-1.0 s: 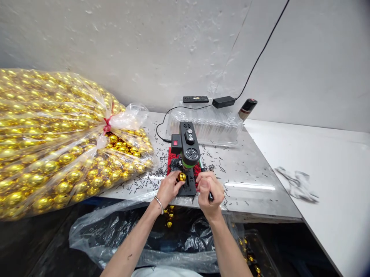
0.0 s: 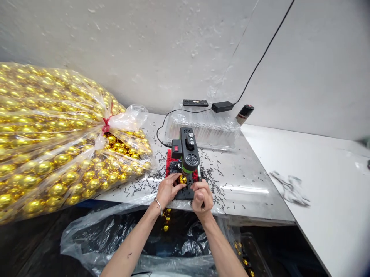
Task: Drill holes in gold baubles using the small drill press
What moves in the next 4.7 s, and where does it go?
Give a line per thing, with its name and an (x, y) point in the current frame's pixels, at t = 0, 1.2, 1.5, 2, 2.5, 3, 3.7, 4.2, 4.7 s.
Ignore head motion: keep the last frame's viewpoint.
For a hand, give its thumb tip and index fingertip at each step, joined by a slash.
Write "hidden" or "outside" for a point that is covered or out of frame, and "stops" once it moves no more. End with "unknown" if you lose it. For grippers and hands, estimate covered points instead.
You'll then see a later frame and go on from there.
drill press lever with black grip: (203, 204) (212, 200) (211, 200) (216, 192) (214, 198) (203, 205) (218, 188) (213, 197) (212, 198)
gold bauble: hidden (146, 159) (137, 165) (175, 176) (182, 180) (183, 180) (180, 186) hidden hidden
left hand: (185, 184)/(184, 176) (149, 163)/(148, 161) (142, 166)/(141, 163) (178, 176)/(175, 174) (184, 183)/(182, 176) (184, 183)/(182, 176) (182, 192)/(180, 183) (145, 161)/(148, 163) (148, 170)/(146, 169)
right hand: (200, 193)/(194, 199) (204, 183)/(199, 195) (204, 183)/(199, 196) (208, 176)/(203, 189) (206, 181)/(201, 193) (200, 196)/(194, 199) (208, 174)/(204, 188) (205, 180)/(201, 194) (204, 181)/(201, 195)

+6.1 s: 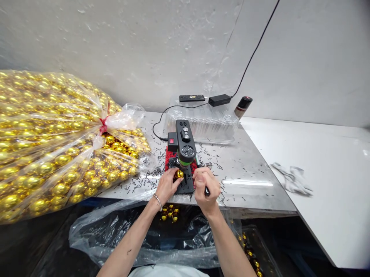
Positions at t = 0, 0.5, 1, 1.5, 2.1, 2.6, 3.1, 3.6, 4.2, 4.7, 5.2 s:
drill press lever with black grip: (207, 191) (201, 196) (201, 197) (208, 191) (207, 191) (206, 192) (205, 194) (201, 197) (209, 189) (207, 191) (206, 192)
gold bauble: (179, 175) (182, 175) (181, 175) (166, 224) (166, 224) (166, 224) (166, 224) (166, 224) (166, 224) hidden hidden
gold bauble: hidden hidden hidden hidden hidden (157, 172) (181, 173) (182, 176) (182, 174) (171, 227) (171, 227)
left hand: (181, 177)/(180, 169) (184, 178)/(182, 170) (184, 178)/(182, 170) (175, 210)/(173, 195) (139, 158)/(140, 157) (150, 170)/(154, 164) (182, 175)/(180, 169) (183, 177)/(181, 171) (182, 179)/(180, 171) (142, 162)/(145, 159) (141, 160)/(142, 152)
right hand: (200, 175)/(194, 187) (197, 187)/(192, 192) (197, 184)/(192, 191) (200, 175)/(197, 188) (200, 177)/(196, 189) (198, 177)/(194, 189) (198, 178)/(193, 190) (196, 187)/(191, 192) (201, 175)/(197, 186) (200, 176)/(195, 188) (199, 177)/(194, 188)

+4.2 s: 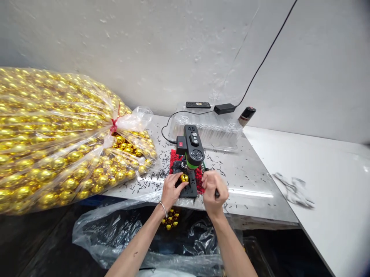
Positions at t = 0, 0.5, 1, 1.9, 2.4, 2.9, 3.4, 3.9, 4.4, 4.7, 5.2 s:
drill press lever with black grip: (217, 193) (214, 195) (214, 196) (212, 197) (212, 198) (207, 201) (208, 200) (216, 194) stops
gold bauble: (184, 178) (171, 231) stops
gold bauble: hidden hidden (146, 161) (182, 178) (185, 178) (186, 179) (186, 178) (174, 213) hidden hidden hidden
gold bauble: hidden hidden hidden hidden hidden hidden hidden hidden hidden (148, 160) (180, 176)
left hand: (187, 182)/(184, 175) (148, 164)/(151, 161) (148, 161)/(149, 154) (184, 182)/(184, 173) (187, 181)/(186, 174) (189, 183)/(186, 175) (189, 183)/(187, 174) (169, 196)/(168, 183) (157, 157)/(156, 155) (152, 159)/(152, 157) (183, 178)/(180, 172)
right hand: (209, 179)/(205, 190) (207, 180)/(202, 192) (207, 181)/(201, 192) (205, 182)/(201, 193) (204, 184)/(200, 192) (203, 191)/(197, 196) (204, 188)/(198, 195) (207, 178)/(203, 191) stops

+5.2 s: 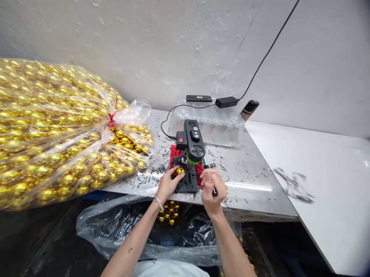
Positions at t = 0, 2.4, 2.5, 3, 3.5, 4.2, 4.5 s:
drill press lever with black grip: (214, 192) (215, 192) (215, 191) (215, 192) (214, 193) (211, 196) (208, 197)
gold bauble: hidden hidden (148, 150) (171, 171) (184, 172) (186, 174) (186, 175)
left hand: (183, 174)/(181, 167) (154, 156)/(153, 154) (151, 153)/(151, 150) (171, 169)/(171, 167) (185, 174)/(183, 168) (188, 176)/(186, 170) (188, 177)/(187, 171)
right hand: (208, 176)/(202, 188) (208, 176)/(203, 188) (207, 176)/(203, 188) (207, 176)/(203, 188) (207, 178)/(202, 189) (205, 183)/(200, 190) (204, 187)/(197, 192)

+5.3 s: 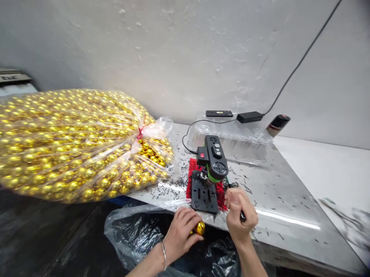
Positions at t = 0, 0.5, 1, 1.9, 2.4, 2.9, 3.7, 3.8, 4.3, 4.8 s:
drill press lever with black grip: (243, 216) (239, 217) (238, 217) (237, 218) (229, 220) (246, 209) (238, 216) stops
gold bauble: hidden hidden (172, 170) (204, 190) (205, 190) (202, 192) hidden hidden hidden hidden
gold bauble: hidden hidden hidden hidden hidden hidden hidden hidden (180, 185) (201, 189)
left hand: (204, 237)/(205, 218) (167, 167)/(167, 165) (173, 169)/(174, 165) (207, 193)/(205, 185) (208, 194)/(205, 185) (207, 198)/(204, 188) (173, 164)/(176, 160) (173, 163)/(175, 159) (180, 183)/(182, 180) (204, 193)/(204, 185)
right hand: (232, 196)/(227, 209) (230, 198)/(225, 210) (230, 198)/(225, 210) (228, 200)/(223, 211) (226, 209)/(217, 212) (236, 190)/(230, 202) (230, 197)/(224, 209) stops

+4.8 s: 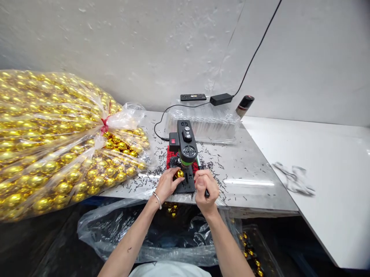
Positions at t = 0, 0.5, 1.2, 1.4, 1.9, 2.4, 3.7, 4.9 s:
drill press lever with black grip: (206, 193) (204, 196) (203, 196) (213, 184) (210, 190) (209, 191) (208, 193) (212, 186)
left hand: (183, 177)/(182, 170) (185, 177)/(183, 170) (186, 176)/(184, 170) (185, 177)/(183, 169) (148, 172)/(153, 169) (146, 152)/(146, 150) (185, 176)/(183, 170) (183, 181)/(181, 172)
right hand: (200, 178)/(196, 191) (198, 184)/(193, 192) (199, 185)/(193, 191) (204, 170)/(200, 183) (202, 174)/(198, 187) (202, 176)/(197, 188) (201, 178)/(196, 189) (203, 171)/(201, 186)

